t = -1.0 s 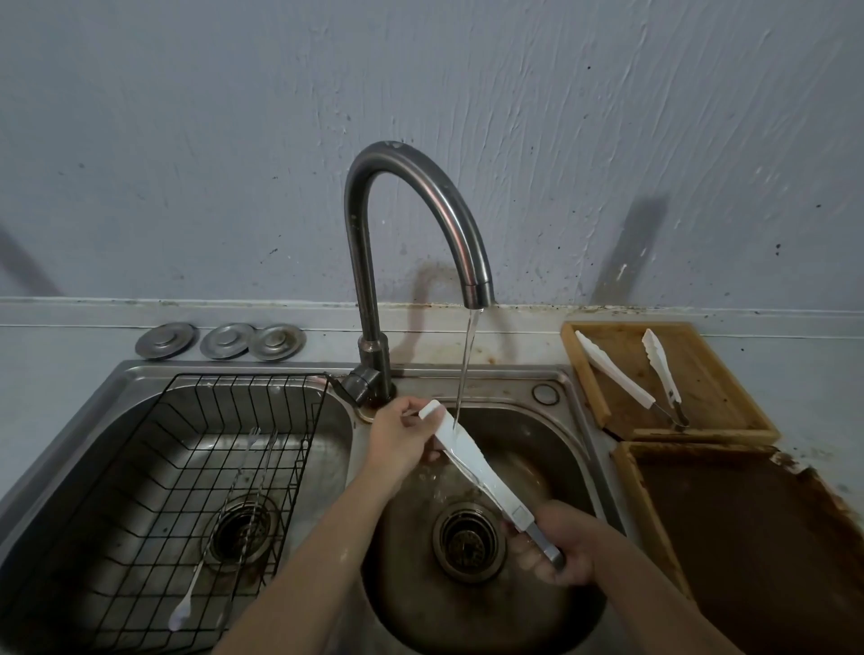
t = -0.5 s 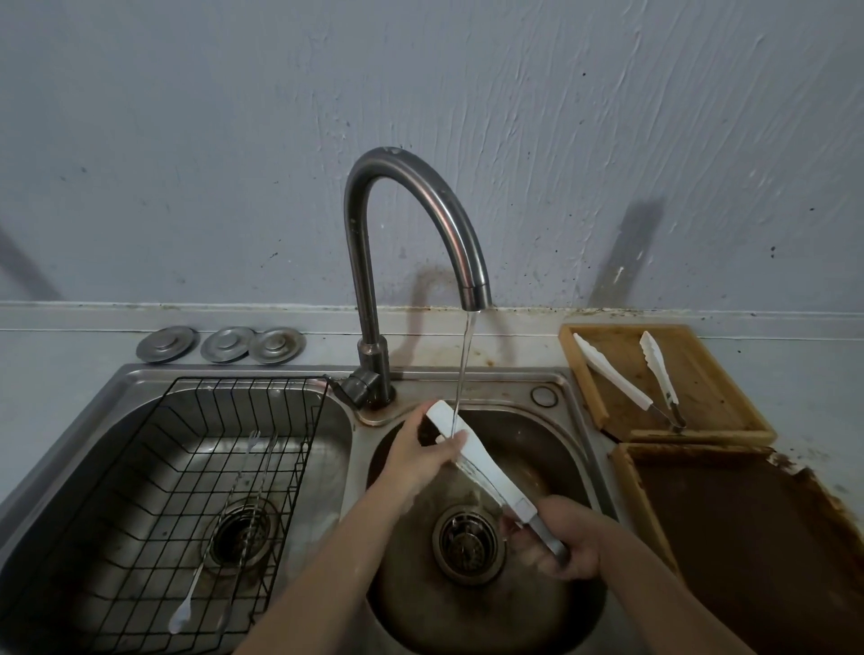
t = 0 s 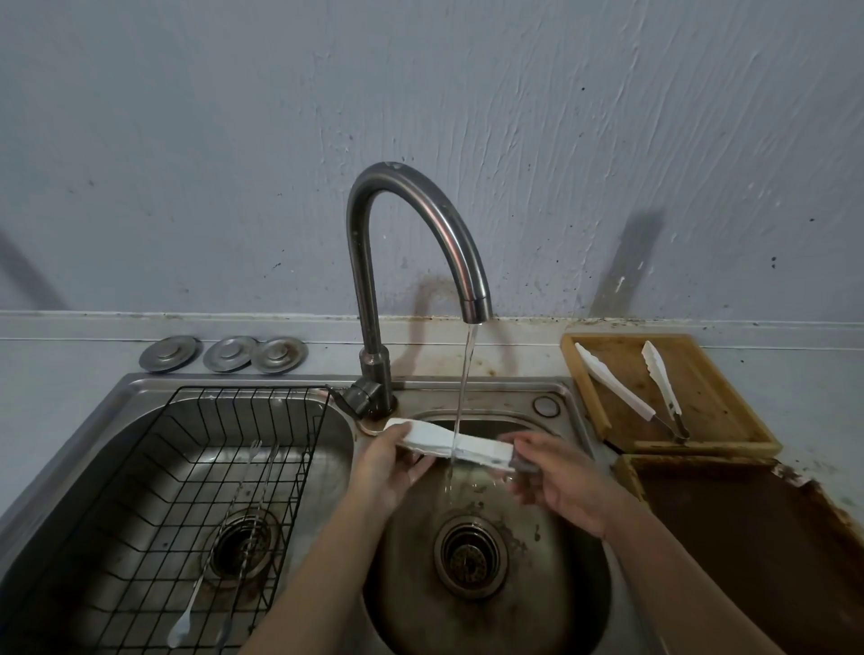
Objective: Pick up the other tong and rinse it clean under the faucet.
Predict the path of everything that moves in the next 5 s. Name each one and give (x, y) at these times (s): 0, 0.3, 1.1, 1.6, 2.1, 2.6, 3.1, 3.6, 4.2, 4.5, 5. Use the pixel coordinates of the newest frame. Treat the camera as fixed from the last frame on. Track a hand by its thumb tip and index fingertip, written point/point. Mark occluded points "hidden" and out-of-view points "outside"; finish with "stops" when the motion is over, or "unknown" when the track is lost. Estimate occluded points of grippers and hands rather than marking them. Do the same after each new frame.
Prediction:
white tongs with metal hinge: (462, 447) (438, 436) (410, 438) (427, 433) (447, 452) (461, 449) (468, 451) (469, 453) (452, 453) (477, 463) (493, 423)
left hand: (416, 428)/(414, 427) (381, 452)/(390, 444) (335, 433)/(332, 429) (356, 425)/(359, 427) (440, 487)/(462, 489) (402, 452)/(421, 463) (464, 432)/(464, 444) (464, 428)/(464, 444) (357, 408)/(344, 400) (351, 396)/(337, 397) (353, 393)/(339, 387)
right hand: (513, 445)/(493, 448) (484, 413)/(478, 418) (458, 431)/(469, 445) (468, 421)/(476, 416) (444, 394)/(430, 374) (468, 471)/(470, 420) (464, 459)/(484, 446) (462, 467)/(479, 454) (459, 427)/(427, 454) (483, 437)/(451, 466) (490, 428)/(492, 447)

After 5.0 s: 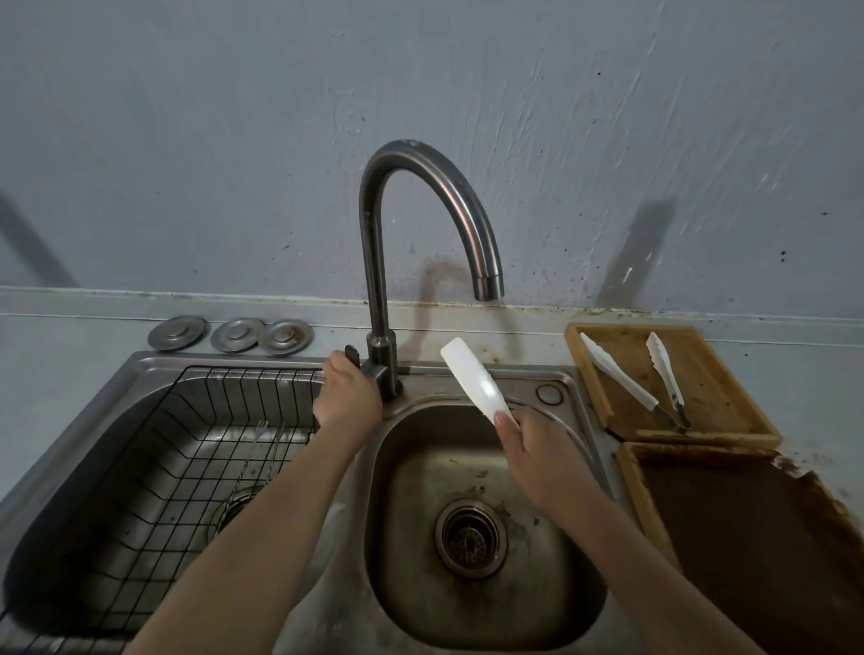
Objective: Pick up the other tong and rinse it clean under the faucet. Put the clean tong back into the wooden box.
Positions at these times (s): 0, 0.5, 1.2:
white tongs with metal hinge: (498, 406) (492, 519) (605, 424)
left hand: (359, 375)/(346, 369) (366, 378)/(339, 367) (423, 409)/(365, 402)
right hand: (495, 410)/(497, 430) (489, 498)/(501, 506) (580, 423)/(610, 445)

